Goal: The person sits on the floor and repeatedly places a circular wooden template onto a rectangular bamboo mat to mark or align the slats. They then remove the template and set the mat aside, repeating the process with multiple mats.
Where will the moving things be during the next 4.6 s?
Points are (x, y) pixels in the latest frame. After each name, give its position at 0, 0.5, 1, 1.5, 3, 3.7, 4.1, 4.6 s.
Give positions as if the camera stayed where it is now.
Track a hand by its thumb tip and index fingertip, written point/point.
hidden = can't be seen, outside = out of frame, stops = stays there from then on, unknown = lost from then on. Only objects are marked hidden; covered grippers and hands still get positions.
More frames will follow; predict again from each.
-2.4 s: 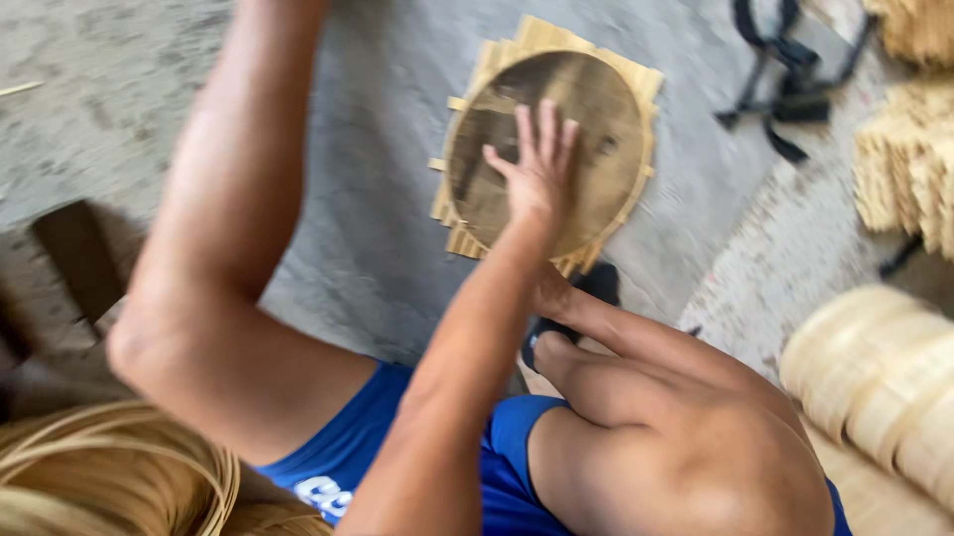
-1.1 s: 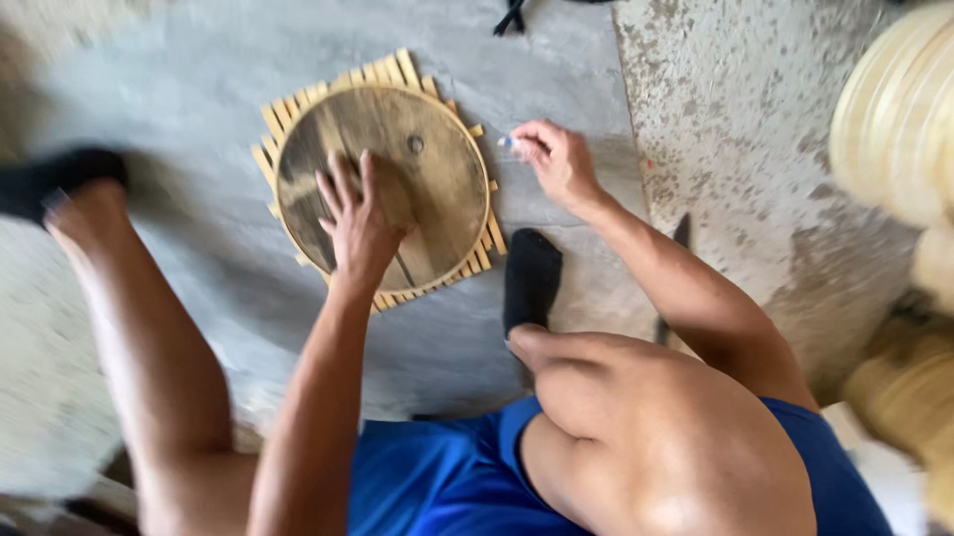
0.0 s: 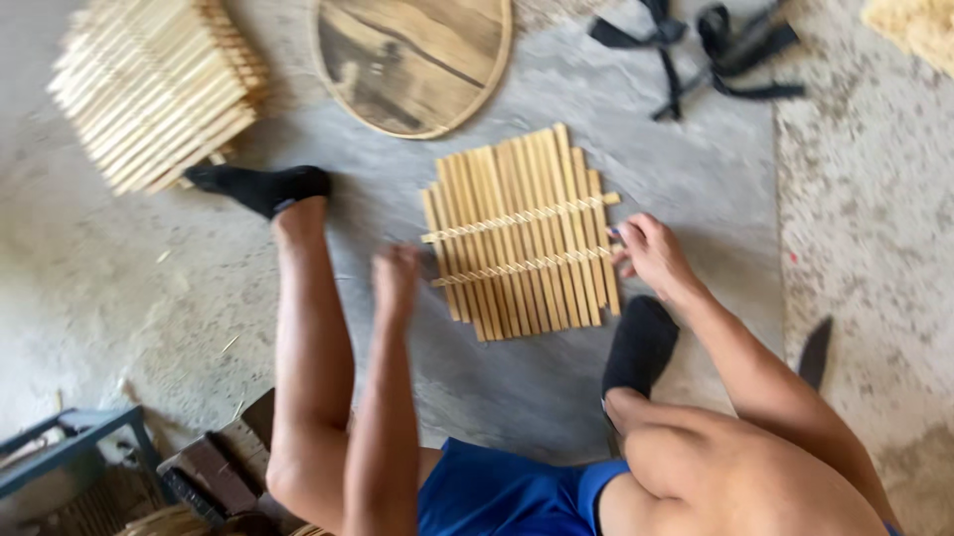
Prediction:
bamboo slat mat: (520, 234) (450, 144) (172, 88) (151, 66) stops
bamboo slat mat: hidden outside outside outside (503, 195) (523, 266) (514, 193) (533, 212)
small marking pen: (614, 234) (649, 192) (656, 245) (655, 252) hidden hidden (610, 219) (615, 219)
left hand: (409, 246)/(410, 258) (341, 206)/(356, 207) (182, 149)/(179, 149) (175, 92)/(159, 93) (439, 267)/(445, 251) (427, 309)/(438, 293) (434, 271)/(436, 264) (426, 213)/(430, 210)
right hand: (625, 225)/(619, 227) (658, 188)/(645, 186) (658, 221)/(648, 233) (668, 249)/(655, 250) (727, 241)/(714, 239) (615, 262)/(609, 249) (619, 222)/(614, 218) (620, 212)/(618, 210)

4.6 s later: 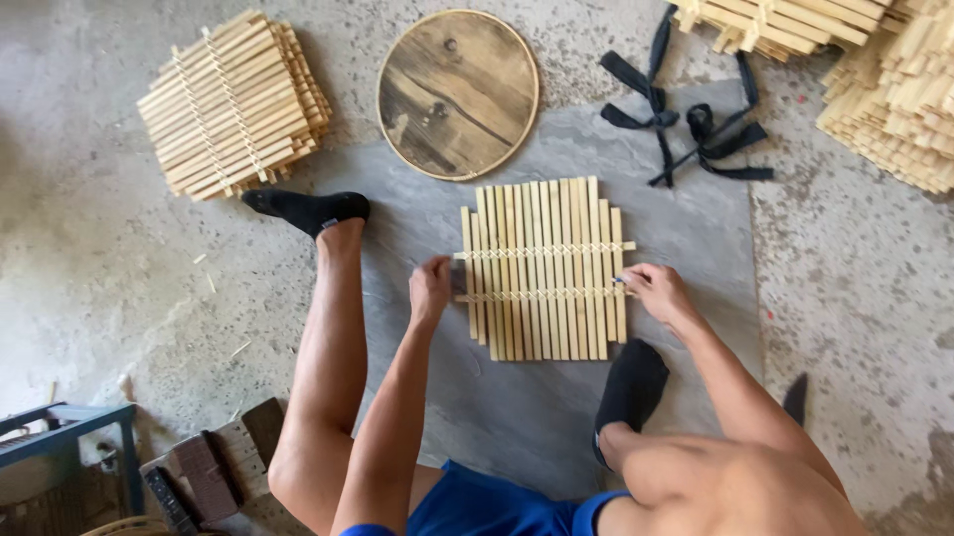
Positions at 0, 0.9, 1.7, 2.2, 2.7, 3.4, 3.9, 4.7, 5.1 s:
round wooden template: (458, 94) (516, 226) (567, 271) (570, 270) (568, 272) (551, 279) stops
small marking pen: (620, 281) (655, 287) (643, 306) (651, 302) (652, 303) (657, 307) (664, 302) stops
left hand: (446, 261)/(450, 259) (448, 280)/(450, 282) (479, 310)/(481, 313) (477, 310)/(470, 309) (476, 302)/(473, 298) (470, 307)/(470, 305) stops
right hand: (625, 275)/(624, 274) (671, 288)/(661, 291) (655, 301)/(647, 305) (663, 298)/(653, 302) (665, 296)/(654, 301) (665, 301)/(657, 304) (670, 298)/(664, 297) stops

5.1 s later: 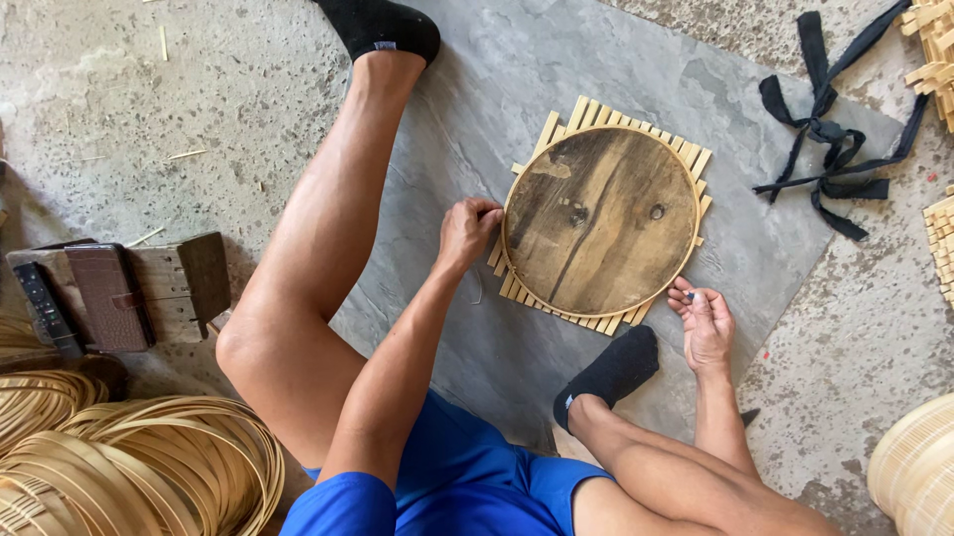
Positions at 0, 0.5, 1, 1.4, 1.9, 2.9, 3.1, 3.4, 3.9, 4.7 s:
round wooden template: (601, 222) (600, 231) (619, 216) (622, 216) (616, 217) (620, 214) (617, 214) (623, 216) (608, 222) (614, 218)
small marking pen: (689, 298) (687, 305) (698, 283) (694, 287) (688, 285) (697, 282) (695, 279) (715, 284) (674, 191) hidden
left hand: (500, 211)/(501, 207) (505, 216)/(501, 212) (510, 203)/(505, 197) (509, 195)/(503, 189) (505, 201)/(500, 199) (509, 203)/(505, 197) (510, 203)/(505, 196) (512, 202)/(509, 190) (608, 231)/(618, 179) (609, 229)/(628, 180)
right hand: (698, 295)/(693, 292) (695, 301)/(686, 296) (711, 287)/(697, 284) (709, 287)/(694, 285) (701, 288)/(688, 285) (707, 280)/(695, 278) (705, 279)/(694, 278) (725, 286)/(715, 282) (689, 195)/(686, 182) (550, 132)/(545, 134)

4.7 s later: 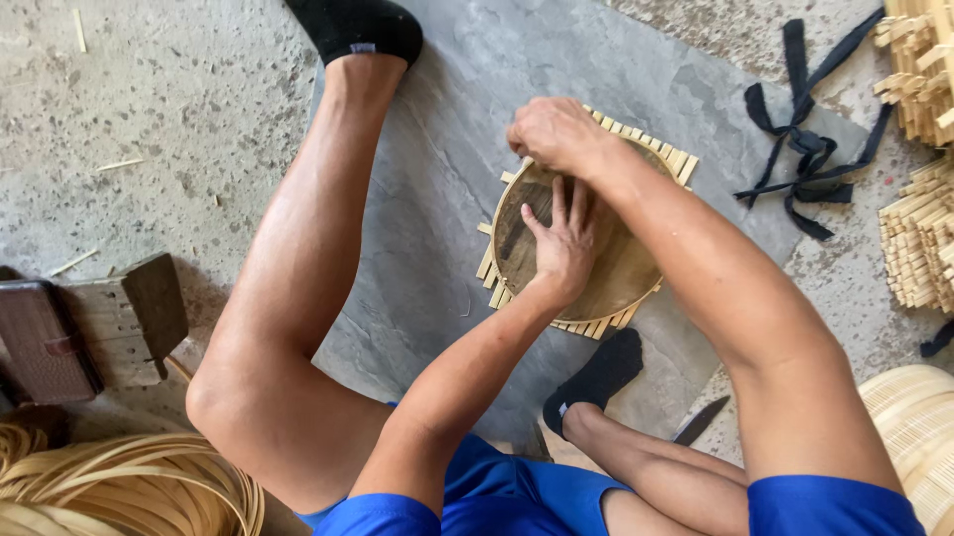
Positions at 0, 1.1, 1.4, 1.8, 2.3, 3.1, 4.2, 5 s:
round wooden template: (587, 231) (581, 231) (574, 224) (592, 226) (572, 218) (583, 191) (578, 180) (576, 172)
left hand: (584, 242)/(600, 194) (565, 252)/(595, 184) (558, 248)/(591, 175) (575, 255)/(607, 177) (567, 234)/(581, 173) (563, 212)/(589, 150) (554, 214)/(585, 140) (573, 191)/(592, 133)
right hand: (525, 147)/(519, 149) (678, 215)/(677, 216) (682, 236)/(682, 233) (702, 247)/(707, 245) (729, 269)/(721, 260) (471, 217)/(470, 202) (485, 253)/(485, 242) (589, 294)/(583, 285)

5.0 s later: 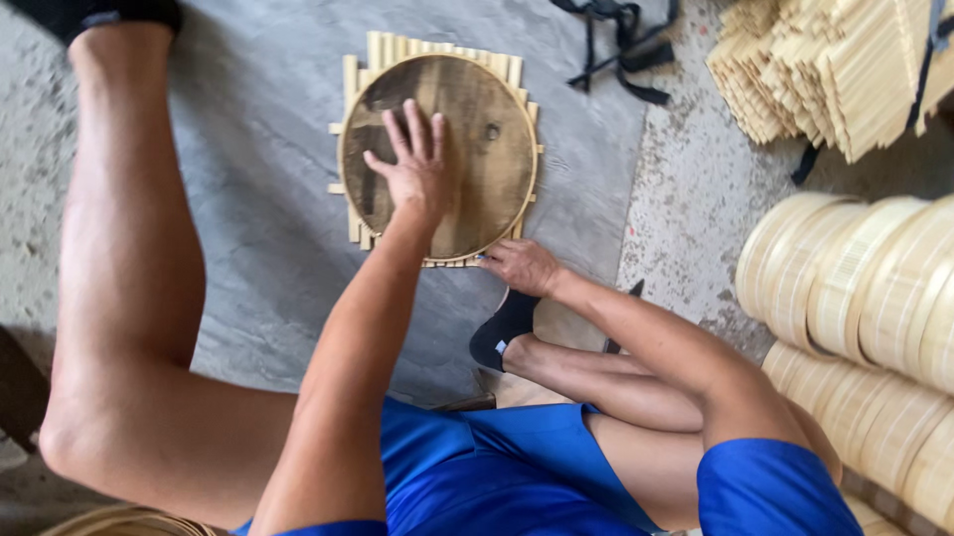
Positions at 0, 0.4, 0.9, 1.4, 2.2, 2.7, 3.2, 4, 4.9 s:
round wooden template: (438, 156) (450, 145) (457, 141) (450, 141) outside outside stops
bamboo slat mat: (437, 150) (437, 150) (437, 150) (437, 150) (437, 150) (436, 130) (385, 29) outside outside
small marking pen: hidden (535, 220) (541, 194) (597, 142) (589, 76) (536, 153) (564, 141) (530, 204) (526, 221)
left hand: (442, 176)/(439, 113) (450, 194)/(446, 104) (456, 198)/(449, 103) (442, 191)/(433, 99) outside (308, 106)/(313, 116) (245, 51)/(255, 61) outside outside
right hand: (492, 270)/(484, 262) (547, 226)/(533, 226) (552, 202)/(540, 203) (605, 149)/(600, 140) (608, 73)/(587, 76) (549, 144)/(536, 151) (575, 133)/(558, 134) (541, 192)/(522, 197) (536, 221)/(527, 220)

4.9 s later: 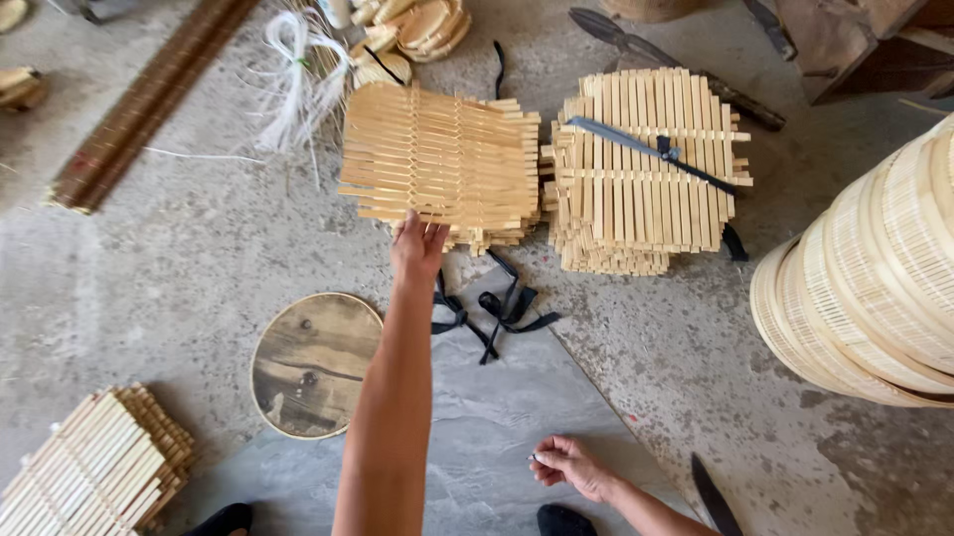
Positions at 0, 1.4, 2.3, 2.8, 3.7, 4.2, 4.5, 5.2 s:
round wooden template: (320, 365) (320, 365) (308, 342) (380, 420) (423, 429) (423, 425) (423, 426) (407, 444)
bamboo slat mat: (440, 161) (395, 486) (418, 454) (427, 441) stops
small marking pen: (535, 457) (480, 454) (501, 431) (493, 419) (506, 441) (505, 436) (506, 434) (525, 425)
left hand: (410, 208)/(417, 201) (332, 511)/(319, 501) (324, 389)/(326, 396) (343, 498)/(344, 491) (377, 512)/(378, 510) (376, 505)/(378, 510) (360, 512)/(357, 513) (371, 510)/(372, 506)
right hand: (541, 452)/(539, 453) (475, 447)/(479, 449) (496, 420)/(495, 420) (505, 414)/(498, 418) (507, 433)/(502, 428) (508, 429)/(507, 431) (510, 425)/(509, 429) (524, 416)/(523, 421)

